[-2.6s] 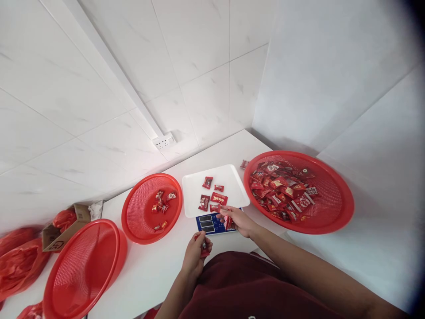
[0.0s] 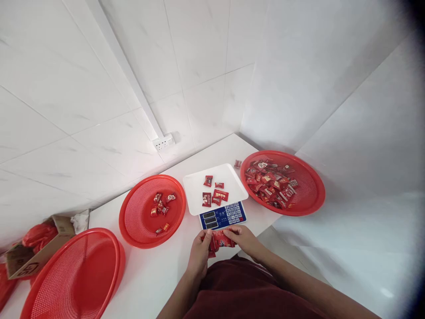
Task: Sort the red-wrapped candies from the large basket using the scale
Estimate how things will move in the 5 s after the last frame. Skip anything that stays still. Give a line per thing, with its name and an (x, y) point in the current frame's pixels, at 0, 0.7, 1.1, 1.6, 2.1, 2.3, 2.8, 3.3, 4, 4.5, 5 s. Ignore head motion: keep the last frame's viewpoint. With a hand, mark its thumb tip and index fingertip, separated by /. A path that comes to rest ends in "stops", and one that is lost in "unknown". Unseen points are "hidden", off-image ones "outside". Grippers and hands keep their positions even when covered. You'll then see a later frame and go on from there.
large red candy with white logo: (223, 237) (226, 246) (223, 241) (224, 233) (221, 227) (219, 227) (221, 231) (218, 232) (213, 190) (212, 185) (212, 185)
small bunch of red candies: (211, 248) (212, 237) (210, 249) (211, 244) (208, 242) (207, 242) (207, 233) (205, 244) (201, 242) (212, 238) (215, 240)
left hand: (211, 229)/(216, 234) (223, 237)/(219, 238) (214, 232)/(213, 236) (213, 227)/(216, 228) (214, 223)/(215, 231) (213, 221)/(215, 229) (219, 231)/(216, 237) (216, 229)/(213, 234) (203, 239)/(198, 231) (222, 244)/(215, 238) (218, 236)/(215, 243)
right hand: (222, 230)/(223, 238) (220, 234)/(221, 238) (218, 233)/(222, 237) (221, 224)/(221, 227) (222, 220)/(226, 231) (220, 220)/(225, 229) (219, 236)/(220, 237) (221, 227)/(222, 231) (222, 200)/(221, 197) (216, 237)/(216, 239) (216, 234)/(224, 239)

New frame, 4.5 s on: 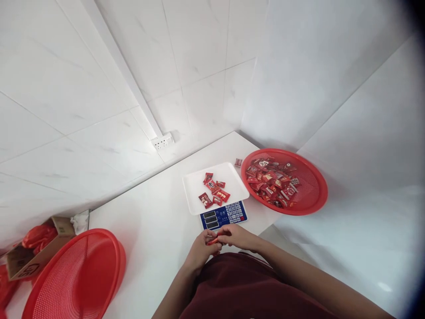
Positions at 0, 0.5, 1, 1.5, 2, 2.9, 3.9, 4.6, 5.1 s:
large red candy with white logo: (212, 186) (212, 186) (212, 186) (212, 186) (212, 186) (212, 186) hidden (203, 188) (204, 186)
left hand: (223, 245)/(216, 239) (219, 237)/(216, 244) (218, 236)/(217, 245) (212, 230)/(217, 241) (218, 236)/(219, 252) (217, 234)/(220, 239) (215, 203)/(212, 188) (202, 204)/(204, 191) (208, 203)/(204, 194)
right hand: (217, 238)/(217, 240) (217, 235)/(225, 239) (219, 234)/(223, 247) (221, 229)/(225, 242) (220, 230)/(226, 242) (221, 232)/(228, 242) (266, 195)/(264, 200) (266, 195)/(264, 198) (256, 192)/(259, 184)

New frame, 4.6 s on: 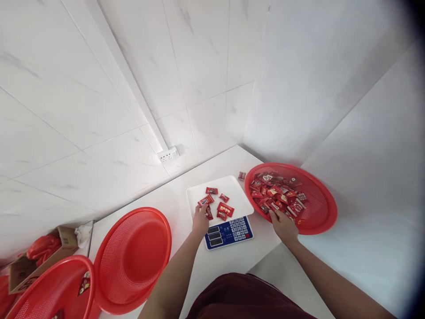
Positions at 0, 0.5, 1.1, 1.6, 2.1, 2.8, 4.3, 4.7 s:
dark red candy with white picture: (209, 213) (207, 211) (174, 234) (149, 252) stops
red candy with dark label: (212, 191) (212, 191) (212, 191) (212, 191) (212, 191) (212, 191) (209, 191) (212, 200)
small red candy: (221, 215) (221, 215) (220, 214) (195, 226) hidden hidden hidden hidden
left hand: (205, 219)/(208, 205) (211, 217)/(207, 208) (161, 233)/(160, 226) (193, 215)/(193, 215) (184, 222)/(180, 219) (161, 231)/(159, 228) (161, 229)/(162, 230) (183, 229)/(183, 228)
right hand: (271, 211)/(269, 214) (260, 208)/(263, 199) (220, 219)/(220, 215) (215, 219)/(212, 213) (225, 216)/(221, 207) (229, 202)/(221, 198) (210, 200)/(205, 193) (216, 205)/(208, 204)

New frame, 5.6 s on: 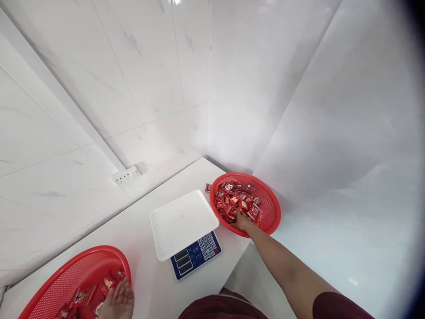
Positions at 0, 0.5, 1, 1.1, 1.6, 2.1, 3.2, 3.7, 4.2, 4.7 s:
handful of red candies: hidden (248, 211) (214, 219) (200, 233) (187, 254) (179, 258) (168, 264) (179, 267) (167, 277) (178, 289)
small red candy with pale patch: hidden hidden hidden hidden hidden hidden hidden hidden (195, 231) (188, 225)
red and orange candy: hidden hidden hidden hidden hidden hidden hidden hidden (171, 270) (188, 275)
left hand: (124, 286)/(124, 279) (148, 270)/(147, 265) (175, 253)/(178, 248) (181, 250)/(182, 240) (163, 248)/(169, 244) (180, 251)/(180, 248) (166, 260)/(163, 257) (179, 263)/(177, 264) (166, 269)/(164, 272) (182, 279)/(180, 286)

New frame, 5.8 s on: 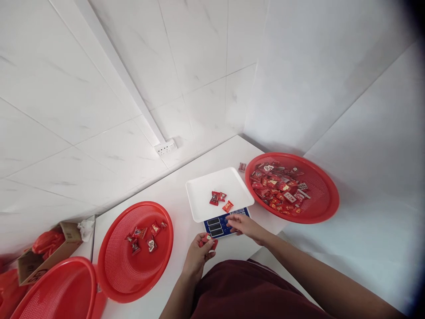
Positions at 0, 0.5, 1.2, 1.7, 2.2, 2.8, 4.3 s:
handful of red candies: (209, 242) (215, 241) (215, 237) (215, 234) (215, 233) (206, 231) (206, 231)
red candy with grey label: hidden (214, 243) (214, 207) stops
left hand: (213, 239)/(209, 237) (227, 246)/(218, 237) (212, 238)/(205, 220) (216, 231)/(216, 232) (215, 231)/(215, 238) (202, 229)/(200, 229) (203, 229)/(200, 229)
right hand: (226, 221)/(225, 219) (219, 241)/(222, 242) (214, 239)/(213, 240) (216, 234)/(218, 236) (215, 237)/(216, 239) (266, 201)/(261, 198) (264, 203)/(264, 203)

